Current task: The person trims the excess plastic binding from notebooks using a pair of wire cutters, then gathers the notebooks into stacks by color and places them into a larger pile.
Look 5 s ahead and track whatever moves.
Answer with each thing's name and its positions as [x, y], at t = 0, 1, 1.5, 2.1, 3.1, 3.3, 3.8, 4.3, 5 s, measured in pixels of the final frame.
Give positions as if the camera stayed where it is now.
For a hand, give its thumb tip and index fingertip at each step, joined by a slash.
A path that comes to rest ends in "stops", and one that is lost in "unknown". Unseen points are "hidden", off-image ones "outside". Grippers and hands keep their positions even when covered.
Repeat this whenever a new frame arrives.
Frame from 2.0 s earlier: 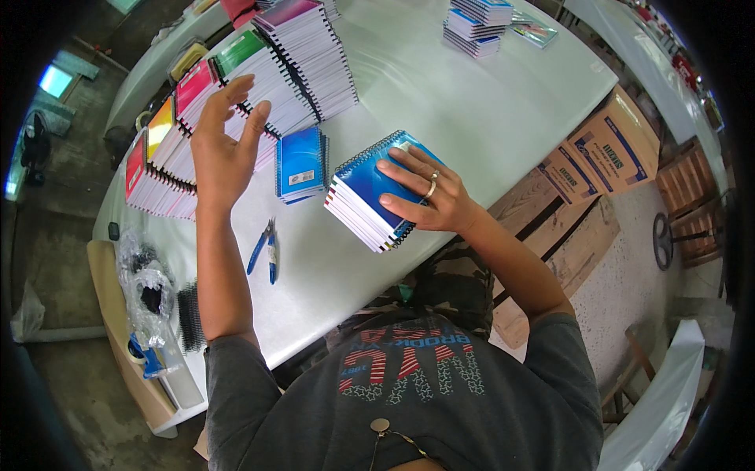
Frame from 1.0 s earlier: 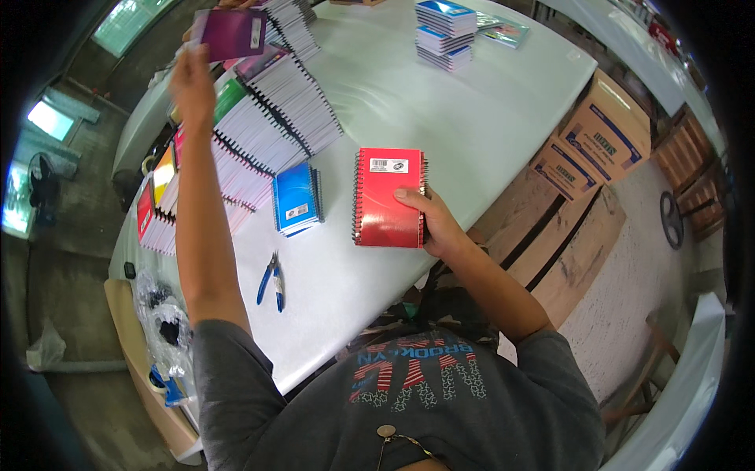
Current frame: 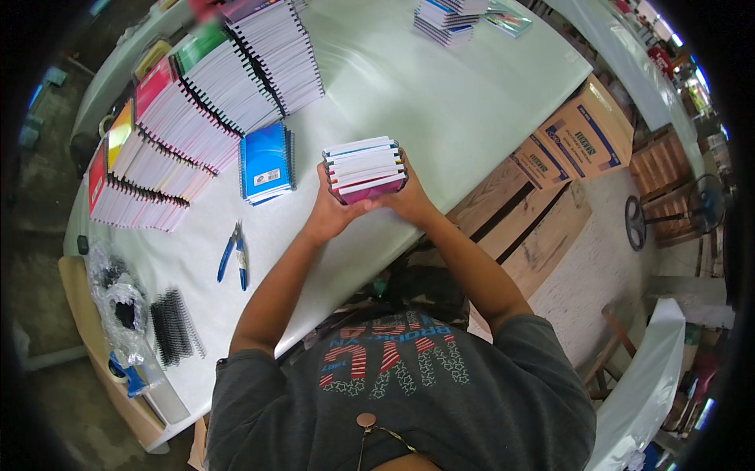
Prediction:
stack of assorted spiral notebooks: [365, 170] outside outside outside outside stops
purple spiral notebook: [372, 191] outside outside outside outside stops
bundle of spiral notebooks with blue cover: [265, 161] [265, 161] [265, 161] [265, 161] [270, 156] [321, 168] [345, 193] [335, 200] [336, 206]
green spiral notebook: [198, 46] [198, 46] [198, 46] [198, 46] [198, 46] [198, 46] [201, 40] [191, 42] [287, 155]
left hand: [373, 203]/[340, 164] [394, 136]/[387, 123] [402, 150]/[398, 138] [400, 145]/[399, 133] [265, 162]/[244, 163] [286, 174]/[270, 164] [220, 58]/[211, 45] [202, 50]/[199, 41] [244, 164]/[256, 157]
right hand: [365, 203]/[379, 148] outside outside outside [301, 186]/[300, 165] [335, 161]/[310, 174] [352, 189]/[339, 184] [344, 192]/[332, 187] [350, 188]/[334, 188]

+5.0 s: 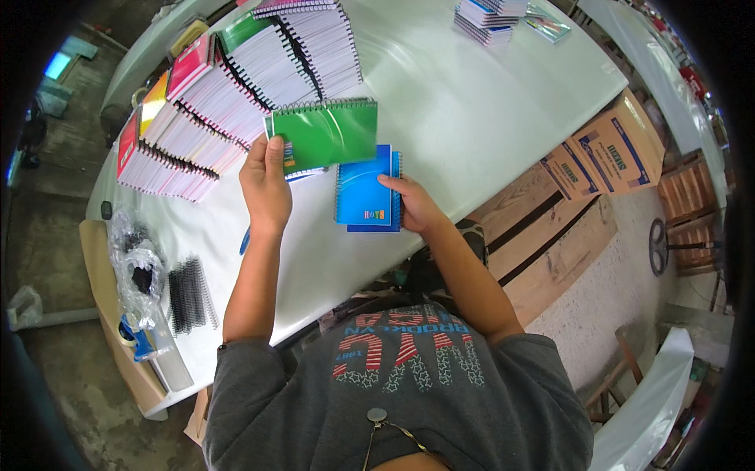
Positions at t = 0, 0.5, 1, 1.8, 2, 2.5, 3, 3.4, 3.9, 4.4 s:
bundle of spiral notebooks with blue cover: [367, 191] [373, 192] [368, 191] [378, 189] [366, 193] [368, 202] [377, 191] [376, 201] [370, 177] [374, 174]
green spiral notebook: [323, 134] [373, 186] [368, 187] hidden hidden hidden hidden hidden hidden hidden
pink spiral notebook: [190, 66] [190, 66] [201, 62] [381, 184] [369, 188] [370, 203] [358, 192] hidden hidden hidden
yellow spiral notebook: [153, 101] [153, 101] [153, 101] [153, 101] [147, 104] [304, 159] [388, 182] [390, 186] hidden hidden
red spiral notebook: [127, 141] [127, 141] [127, 141] [127, 141] [127, 141] [127, 141] [123, 160] [338, 192] [380, 197] [381, 192]
left hand: [280, 139]/[292, 134] [329, 176]/[329, 142] [189, 76]/[190, 84] [265, 141]/[250, 112] [169, 120]/[155, 104] [250, 146]/[243, 137] [148, 152]/[130, 131] [286, 176]/[292, 167] [370, 212]/[348, 167] [379, 210]/[365, 175]
right hand: [383, 174]/[367, 174] [383, 181]/[371, 172] [385, 178]/[372, 173] [392, 176]/[379, 170] [387, 183]/[374, 172] [389, 181]/[370, 179] [398, 176]/[381, 173] [401, 172]/[374, 176] [379, 207]/[391, 144] [371, 203]/[385, 157]

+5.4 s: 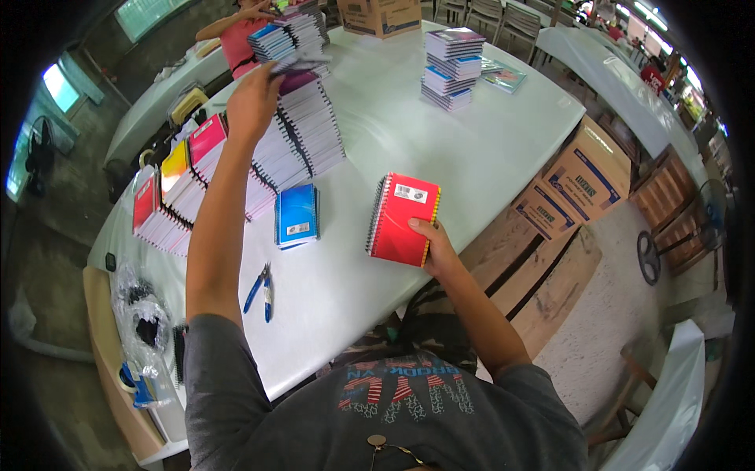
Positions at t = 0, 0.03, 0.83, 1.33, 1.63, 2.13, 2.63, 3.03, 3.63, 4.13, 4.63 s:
bundle of spiral notebooks with blue cover: [402, 220] [405, 222] [411, 216] [404, 229] [394, 235] [391, 231] [391, 233] [403, 241] [471, 77] [475, 7] [438, 155]
purple spiral notebook: [297, 62] [293, 55] [353, 177] [388, 175] [397, 224] [393, 249] [392, 253] hidden hidden hidden hidden
left hand: [286, 84]/[277, 69] [282, 80]/[271, 69] [345, 174]/[334, 180] [361, 184]/[357, 181] [353, 242]/[371, 226] [384, 260]/[363, 218] [395, 260]/[375, 222] [390, 246]/[382, 218] [433, 207]/[417, 179] [450, 228]/[449, 208] [404, 174]/[407, 178]
right hand: [413, 220]/[404, 208] [416, 220]/[406, 209] [414, 212]/[419, 204] [413, 222]/[400, 215] [405, 226]/[387, 220] [392, 259]/[409, 207] [394, 266]/[408, 216] [427, 235]/[431, 214] [488, 84]/[479, 87] [493, 8]/[486, 16] [457, 147]/[451, 158]

